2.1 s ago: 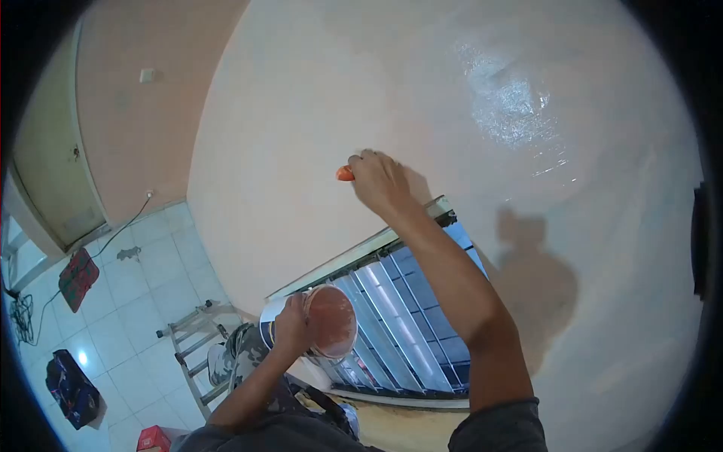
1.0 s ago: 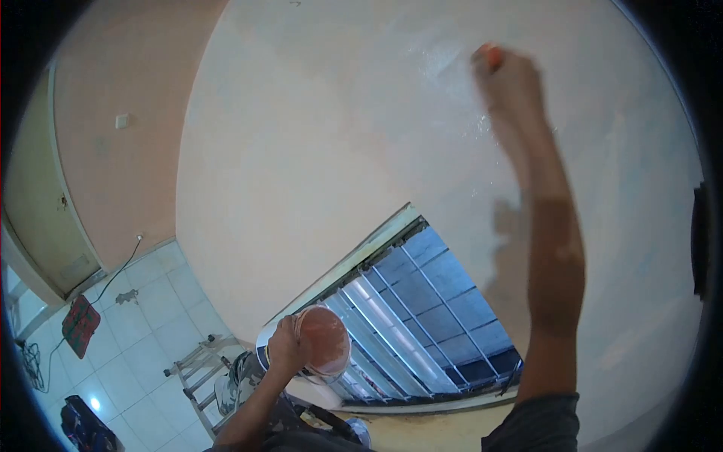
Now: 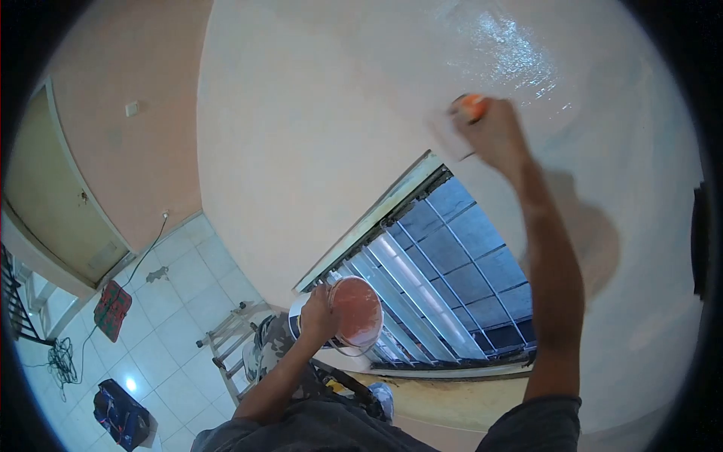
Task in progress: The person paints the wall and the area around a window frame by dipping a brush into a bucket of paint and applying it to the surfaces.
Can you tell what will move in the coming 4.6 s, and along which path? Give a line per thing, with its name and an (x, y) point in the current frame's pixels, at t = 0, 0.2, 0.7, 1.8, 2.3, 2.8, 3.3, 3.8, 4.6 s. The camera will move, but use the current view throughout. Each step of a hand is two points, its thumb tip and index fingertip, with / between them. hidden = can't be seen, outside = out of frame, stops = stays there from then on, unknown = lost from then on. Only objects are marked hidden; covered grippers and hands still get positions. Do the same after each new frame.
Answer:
wide paintbrush with orange handle: (461, 120) (549, 73) (556, 134) (495, 206) (649, 71) (562, 68) (449, 113) hidden hidden
small white paint bucket: (340, 313) (340, 314) (348, 319) (356, 333) (356, 332) (353, 337) (353, 335) (348, 332) (343, 332)
left hand: (331, 307)/(325, 289) (333, 308)/(328, 289) (341, 313)/(337, 294) (356, 321)/(352, 305) (360, 324)/(357, 307) (359, 326)/(354, 310) (360, 325)/(356, 308) (357, 322)/(351, 308) (353, 323)/(346, 307)
right hand: (465, 113)/(466, 109) (518, 84)/(519, 82) (548, 134)/(545, 127) (503, 206)/(497, 199) (644, 61)/(640, 63) (557, 49)/(552, 52) (452, 113)/(450, 108) unknown

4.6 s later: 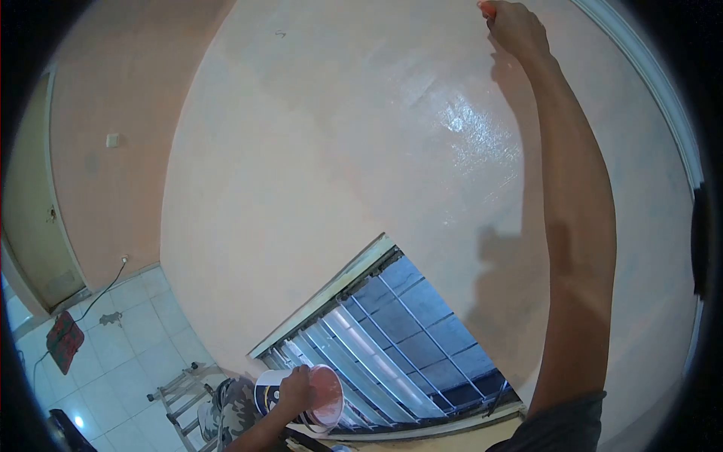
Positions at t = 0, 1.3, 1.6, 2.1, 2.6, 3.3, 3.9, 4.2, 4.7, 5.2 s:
wide paintbrush with orange handle: (488, 9) (589, 155) (536, 181) (577, 178) (425, 322) (453, 287) (521, 228) (398, 323) (413, 382) (360, 388)
small white paint bucket: (304, 397) (320, 391) (320, 394) (319, 394) (315, 396) (319, 396) (320, 397) (321, 397) (317, 390) (335, 383)
right hand: (453, 53)/(461, 47) (595, 169)/(593, 147) (534, 207)/(526, 179) (578, 190)/(573, 172) (427, 332)/(425, 325) (450, 301)/(446, 289) (517, 238)/(518, 227) (397, 337)/(396, 327) (430, 388)/(427, 385) (358, 389)/(359, 382)

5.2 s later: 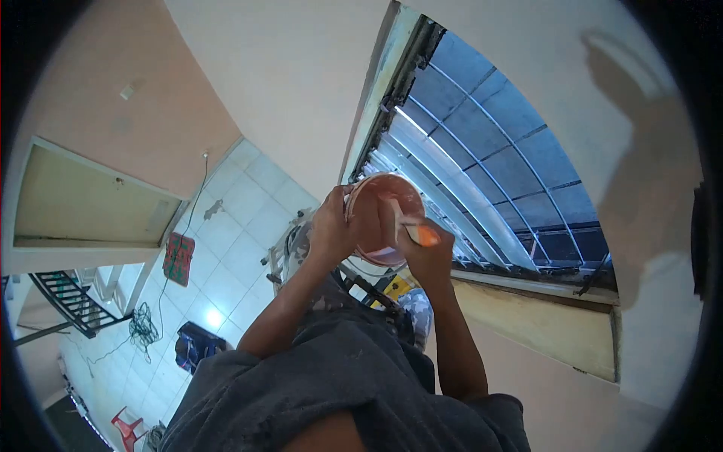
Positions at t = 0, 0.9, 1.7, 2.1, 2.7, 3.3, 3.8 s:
wide paintbrush with orange handle: (407, 227) (475, 253) (539, 290) (558, 292) (653, 156) (610, 159) (664, 125)
small white paint bucket: (378, 219) (470, 265) (479, 268) (488, 260) (467, 259) (427, 270) (418, 276)
left hand: (351, 217)/(348, 193) (424, 241)/(433, 198) (447, 243)/(449, 208) (458, 234)/(461, 198) (448, 234)/(445, 197) (419, 252)/(414, 216) (416, 255)/(409, 219)
right hand: (403, 229)/(406, 219) (465, 256)/(466, 244) (558, 313)/(557, 302) (575, 320)/(572, 302) (649, 166)/(653, 146) (610, 168)/(609, 148) (662, 136)/(660, 111)

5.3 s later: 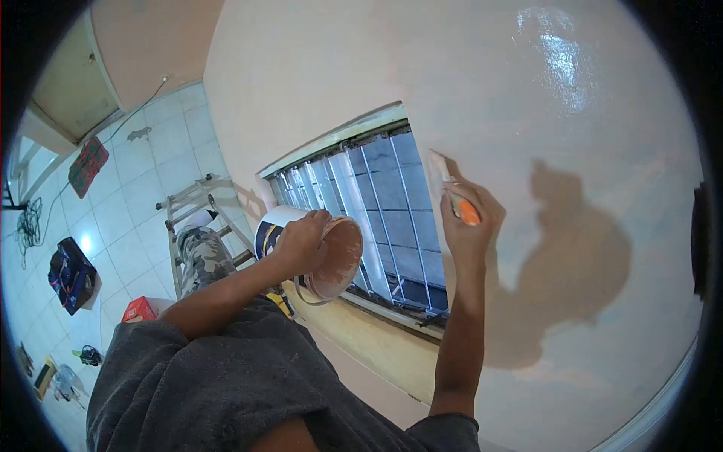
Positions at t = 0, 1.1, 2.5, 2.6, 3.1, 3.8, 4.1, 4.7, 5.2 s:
wide paintbrush with orange handle: (453, 190) (507, 247) (459, 270) (521, 280) (446, 245) (430, 202) (599, 193) (465, 163) (435, 164)
small white paint bucket: (314, 250) (319, 257) (321, 261) (321, 259) (317, 257) (306, 251) (303, 249) (298, 247) (294, 245)
left hand: (320, 242)/(326, 220) (327, 248)/(333, 227) (321, 247)/(329, 229) (320, 245)/(328, 227) (322, 245)/(325, 226) (310, 238)/(315, 218) (310, 235)/(314, 215) (306, 237)/(312, 216) (302, 236)/(307, 215)
right hand: (452, 198)/(453, 185) (502, 247)/(507, 240) (456, 282)/(458, 272) (524, 286)/(526, 279) (445, 260)/(450, 247) (429, 216)/(433, 203) (594, 199)/(599, 184) (459, 169)/(462, 159) (425, 172)/(432, 162)

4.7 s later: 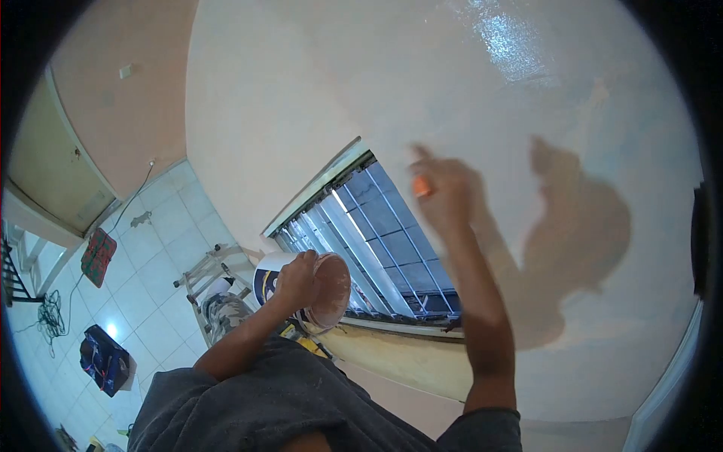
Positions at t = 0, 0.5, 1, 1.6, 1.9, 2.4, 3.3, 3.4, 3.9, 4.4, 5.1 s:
wide paintbrush with orange handle: (420, 173) (398, 183) (475, 124) (370, 147) (485, 82) (423, 245) (442, 334) (443, 331) (485, 303) (459, 316) (534, 304)
small white paint bucket: (307, 288) (303, 287) (298, 282) (298, 280) (307, 277) (306, 281) (303, 270) (309, 269) (310, 258) (314, 258) (321, 248)
left hand: (312, 277)/(312, 259) (308, 277)/(308, 259) (305, 273)/(303, 255) (306, 269)/(305, 250) (312, 266)/(312, 249) (305, 267)/(301, 250) (296, 250)/(287, 236) (302, 248)/(293, 236) (310, 237)/(305, 220) (312, 235)/(308, 220) (319, 229)/(314, 212)
right hand: (417, 181)/(416, 171) (393, 193)/(395, 182) (470, 128)/(466, 117) (379, 152)/(376, 146) (480, 92)/(483, 75) (418, 252)/(423, 245) (446, 350)/(445, 341) (445, 346)/(444, 338) (497, 304)/(497, 303) (465, 318)/(465, 316) (536, 312)/(536, 309)

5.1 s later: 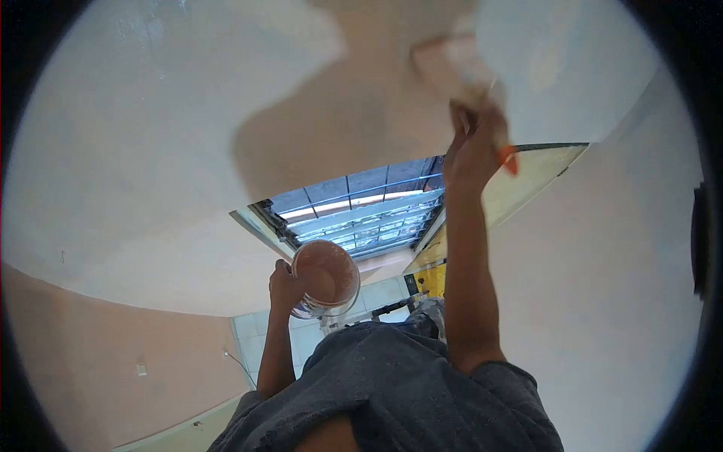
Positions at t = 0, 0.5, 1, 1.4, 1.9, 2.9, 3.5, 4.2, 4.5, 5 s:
wide paintbrush with orange handle: (474, 99) (420, 141) (415, 186) (424, 112) (426, 221) (396, 233) (349, 260) (391, 252) (400, 254) (426, 187)
small white paint bucket: (323, 278) (325, 278) (326, 279) (325, 279) (330, 276) (355, 273) (352, 274) (358, 269) (366, 265) (372, 263)
left hand: (304, 275)/(289, 272) (306, 274)/(291, 271) (303, 276)/(291, 273) (304, 275)/(291, 272) (311, 273)/(295, 273) (327, 271)/(317, 273) (325, 284)/(312, 278) (331, 274)/(319, 269) (340, 269)/(326, 264) (342, 266)/(331, 268)
right hand: (487, 106)/(484, 97) (431, 134)/(432, 131) (420, 195)/(423, 188) (432, 114)/(433, 108) (433, 226)/(431, 221) (396, 235)/(391, 225) (341, 266)/(340, 258) (396, 256)/(391, 245) (408, 254)/(402, 245) (452, 192)/(439, 177)

